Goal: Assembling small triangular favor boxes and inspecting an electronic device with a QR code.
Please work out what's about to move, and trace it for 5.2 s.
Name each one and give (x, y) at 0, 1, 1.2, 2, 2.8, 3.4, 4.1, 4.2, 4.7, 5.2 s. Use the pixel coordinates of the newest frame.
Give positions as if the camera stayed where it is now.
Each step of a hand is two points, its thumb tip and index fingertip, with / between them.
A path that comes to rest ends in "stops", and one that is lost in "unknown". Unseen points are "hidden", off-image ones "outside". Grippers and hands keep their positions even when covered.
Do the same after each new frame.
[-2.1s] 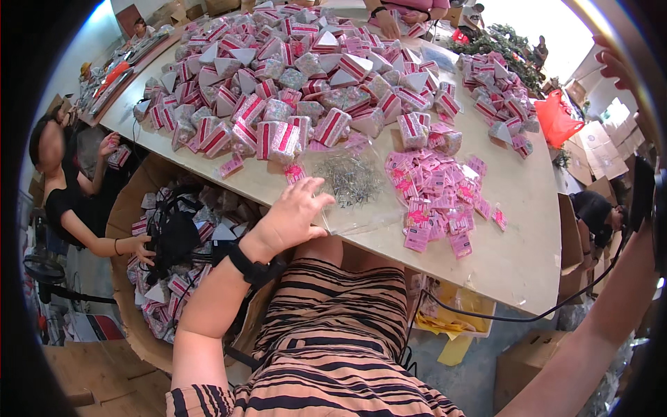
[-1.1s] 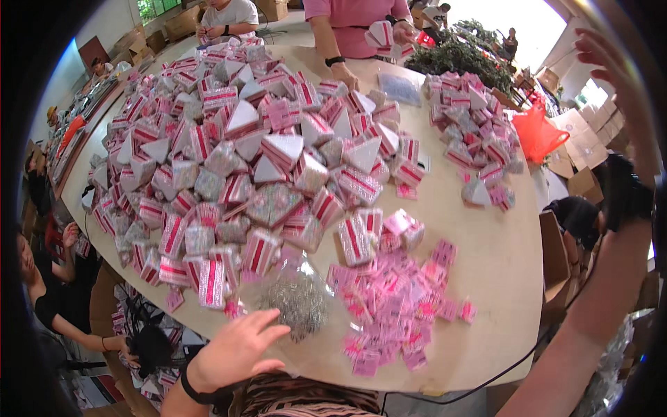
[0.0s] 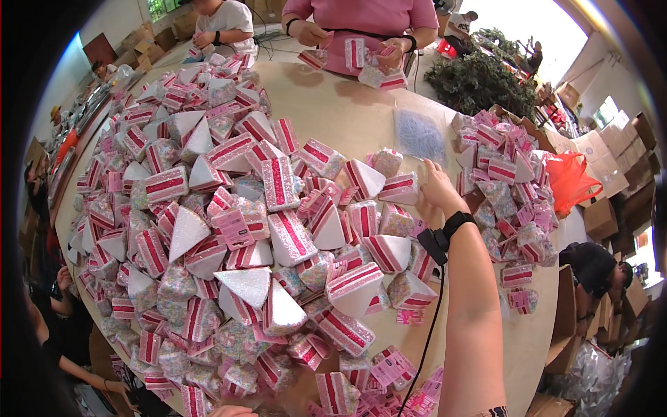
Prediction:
bundle of white strings: (421, 136) (433, 160) (431, 161) (429, 160) (444, 156) (486, 118) hidden hidden outside outside
right hand: (425, 188)/(426, 159) (453, 181)/(447, 171) (453, 186)/(449, 173) (440, 186)/(429, 163) (460, 148)/(459, 126) (505, 119)/(508, 91) unknown

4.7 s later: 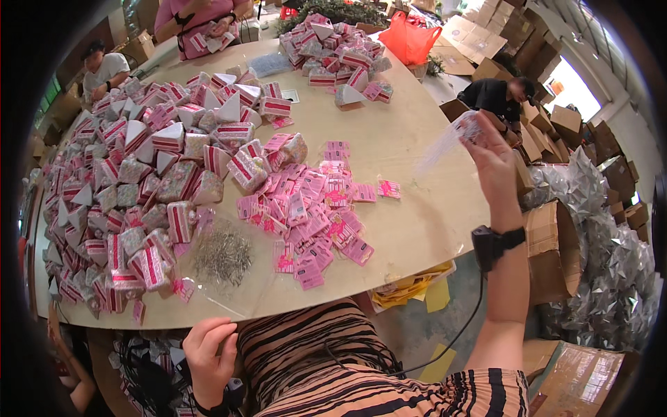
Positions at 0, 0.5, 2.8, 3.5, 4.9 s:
bundle of white strings: (450, 138) (428, 204) hidden (303, 394) hidden
left hand: (235, 335)/(230, 327) (292, 342)/(288, 333) (140, 386)/(139, 384) (149, 399)/(141, 394) (186, 415)/(186, 406)
right hand: (473, 144)/(473, 114) (437, 196)/(432, 182) (370, 225)/(359, 216) (213, 387)/(202, 383) (160, 374)/(159, 363)

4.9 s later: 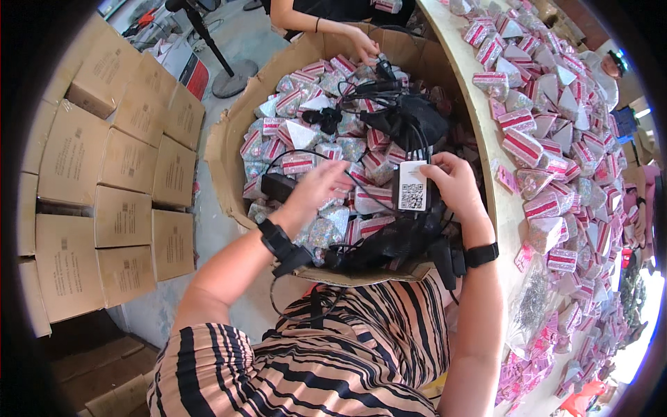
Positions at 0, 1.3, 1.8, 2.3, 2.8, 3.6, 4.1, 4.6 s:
black device with QR code label: (414, 187) (368, 181) (354, 167) (357, 169) (381, 194) (358, 194) (353, 196) (342, 190)
black cap with mounted camera: (394, 242) (394, 242) (396, 243) (428, 250) (466, 247) (447, 254) (438, 246) (453, 250)
left hand: (339, 165)/(345, 165) (325, 167)/(378, 176) (313, 151)/(365, 164) (320, 154)/(365, 163) (362, 181)/(379, 181) (342, 173)/(354, 184) (339, 172)/(352, 187) (327, 169)/(340, 183)
right hand: (424, 167)/(430, 165) (403, 167)/(390, 168) (386, 250)/(379, 243) (447, 257)/(442, 237) (474, 281)/(471, 253) (451, 279)/(442, 249) (430, 258)/(422, 231) (453, 267)/(446, 235)

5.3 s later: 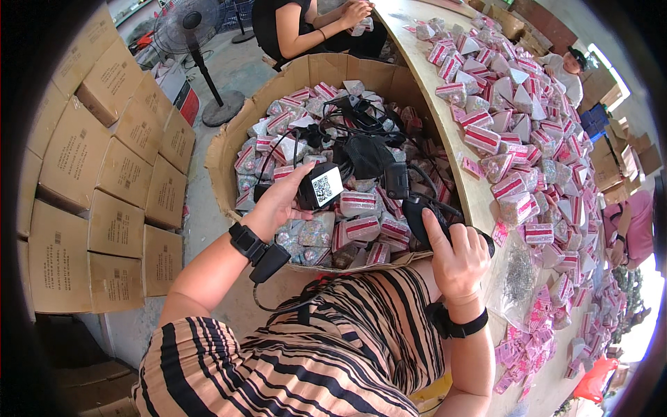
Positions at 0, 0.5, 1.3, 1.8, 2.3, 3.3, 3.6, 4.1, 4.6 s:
black cap with mounted camera: (432, 217) (429, 215) (425, 212) (423, 210) (420, 214) (413, 223) (412, 220) (410, 213) (405, 205)

